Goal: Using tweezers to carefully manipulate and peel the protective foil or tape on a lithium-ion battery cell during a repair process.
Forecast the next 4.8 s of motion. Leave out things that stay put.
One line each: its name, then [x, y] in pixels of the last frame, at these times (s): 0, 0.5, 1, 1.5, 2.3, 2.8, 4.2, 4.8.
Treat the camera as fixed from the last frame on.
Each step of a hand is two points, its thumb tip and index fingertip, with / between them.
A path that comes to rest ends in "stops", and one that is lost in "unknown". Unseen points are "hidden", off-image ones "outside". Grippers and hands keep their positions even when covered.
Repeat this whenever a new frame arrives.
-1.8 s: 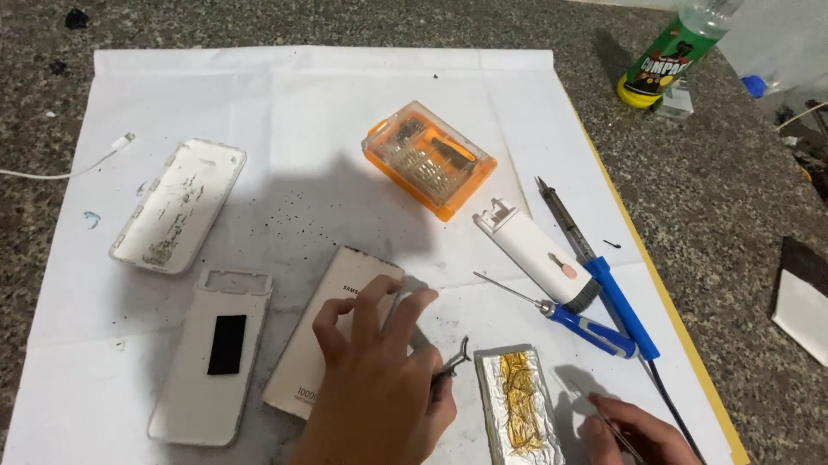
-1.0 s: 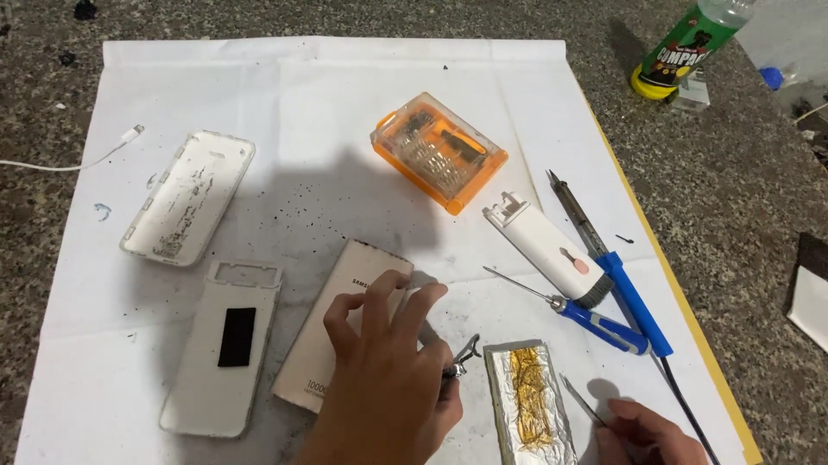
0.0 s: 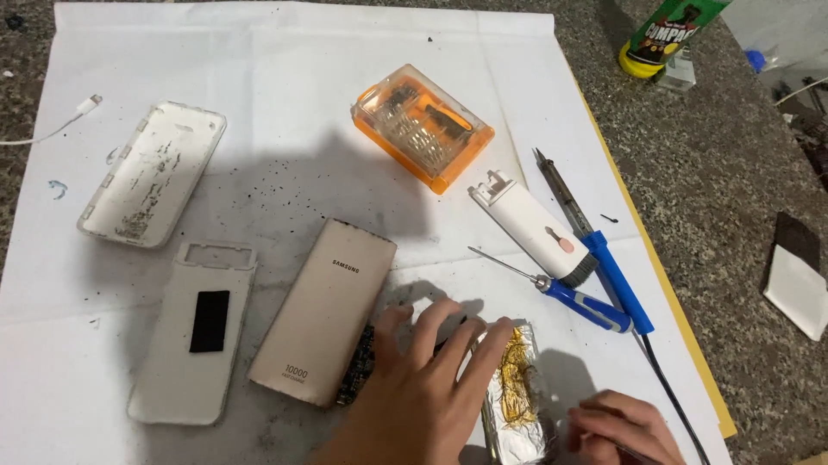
metal tweezers: [593, 437] [601, 425] [589, 378] [584, 375] [592, 375] [594, 382] [583, 389] [582, 384]
right hand: [590, 424]/[568, 416] [573, 404]/[564, 394] [560, 362]/[563, 354] [558, 363]/[555, 352] [572, 361]/[570, 357] [566, 368]/[572, 359] [550, 372]/[546, 370] [557, 374]/[555, 371]

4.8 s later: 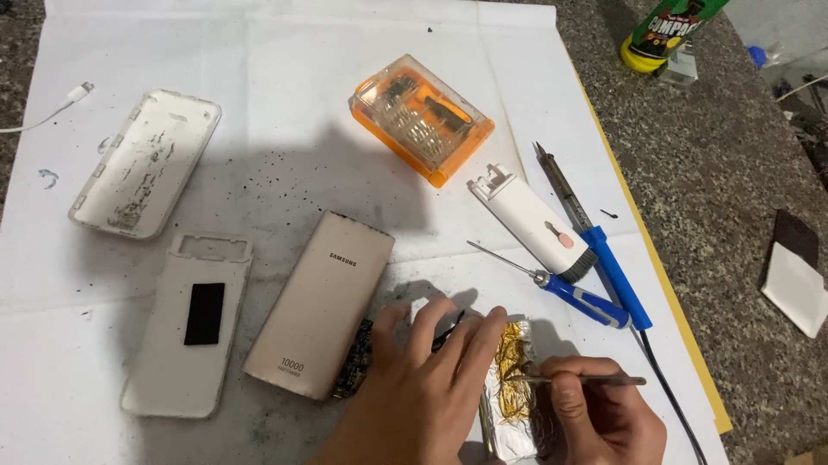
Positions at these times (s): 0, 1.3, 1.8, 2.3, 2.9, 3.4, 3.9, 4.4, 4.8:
metal tweezers: [580, 378] [581, 400] [598, 417] [598, 416] [597, 416] [602, 420] stops
right hand: [555, 369]/[553, 366] [536, 408]/[549, 400] [555, 412]/[563, 411] [557, 409]/[559, 417] [549, 418]/[572, 418] [559, 421]/[575, 413] [553, 417]/[574, 413] [559, 417]/[579, 418] [562, 418]/[584, 412]

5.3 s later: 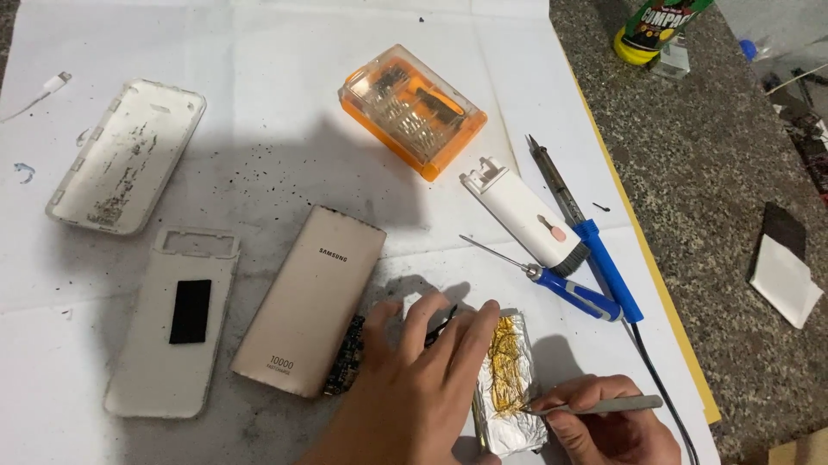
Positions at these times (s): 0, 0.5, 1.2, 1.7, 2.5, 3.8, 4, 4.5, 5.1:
metal tweezers: [593, 407] [594, 407] [593, 407] [591, 406] [587, 409] [587, 421] [582, 418] [570, 415] [580, 413]
left hand: [474, 357]/[494, 313] [471, 353]/[493, 314] [473, 355]/[492, 313] [479, 355]/[489, 312] [524, 459]/[496, 313] [521, 427]/[489, 309] [475, 346]/[490, 310] [466, 350]/[489, 310] [475, 365]/[488, 310]
right hand: [552, 411]/[573, 404] [553, 412]/[572, 405] [551, 413]/[571, 406] [550, 409]/[571, 406] [541, 413]/[557, 411] [548, 410]/[547, 385] [543, 408]/[542, 383] [536, 398]/[532, 384] [541, 398]/[536, 387]

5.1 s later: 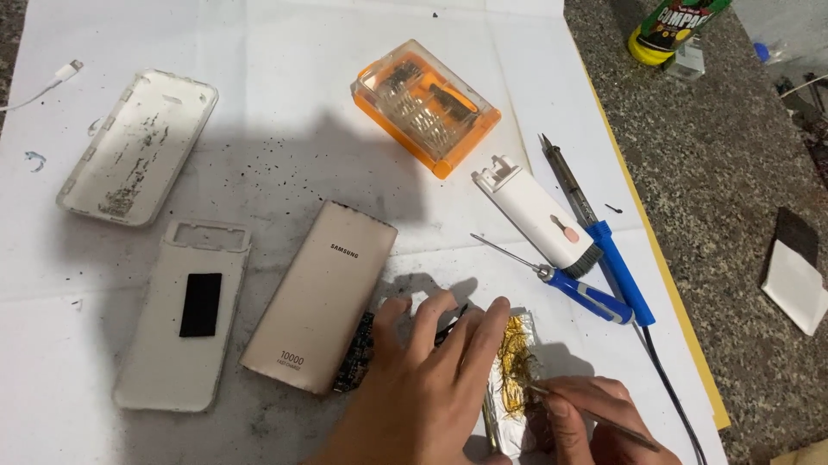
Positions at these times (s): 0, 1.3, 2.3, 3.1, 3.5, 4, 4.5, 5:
metal tweezers: [593, 416] [585, 342] [583, 324] [584, 318] [586, 320] [589, 318] [587, 319] [594, 322]
left hand: [489, 365]/[502, 309] [473, 339]/[496, 303] [479, 338]/[499, 303] [485, 345]/[500, 301] stops
right hand: [552, 399]/[547, 389] [548, 329]/[548, 326] [558, 316]/[559, 311] [556, 311]/[558, 310] [558, 314]/[555, 315] [559, 311]/[555, 314] [560, 315]/[553, 315] [565, 319]/[566, 319]

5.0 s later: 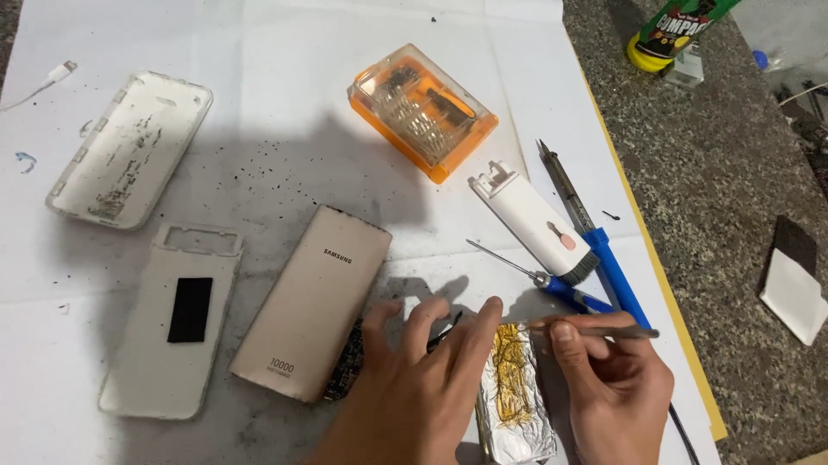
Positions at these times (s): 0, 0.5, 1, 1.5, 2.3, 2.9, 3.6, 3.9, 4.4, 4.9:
right hand: [561, 327]/[562, 327] [559, 325]/[559, 326] [558, 327]/[563, 330] [549, 327]/[552, 330] [551, 328]/[556, 330] [552, 329]/[553, 329] [554, 329]/[556, 329] [552, 330]/[553, 332] [549, 332]/[544, 324] [566, 337]/[579, 325]

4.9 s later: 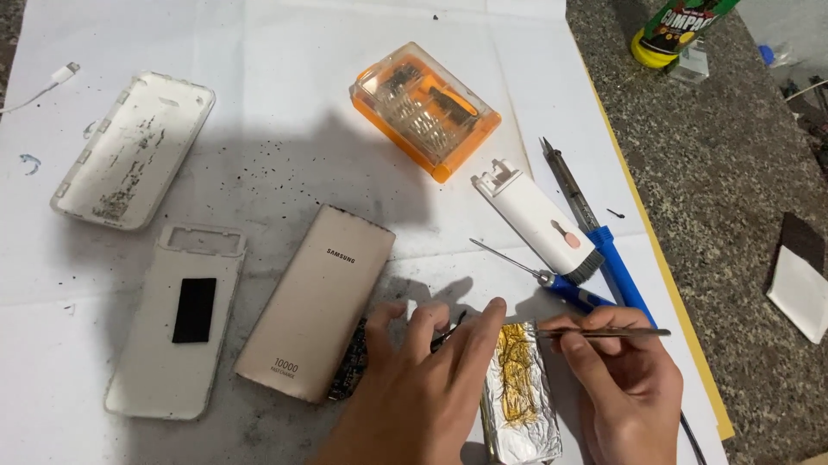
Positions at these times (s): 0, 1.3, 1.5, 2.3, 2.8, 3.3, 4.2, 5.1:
metal tweezers: [599, 332] [591, 334] [596, 333] [597, 336] [587, 341] stops
right hand: [571, 337]/[584, 325] [550, 339]/[578, 334] [556, 337]/[579, 330] [555, 343]/[576, 331] [551, 344]/[552, 337] [549, 342]/[557, 337] [539, 345]/[550, 337] [537, 348]/[545, 345]

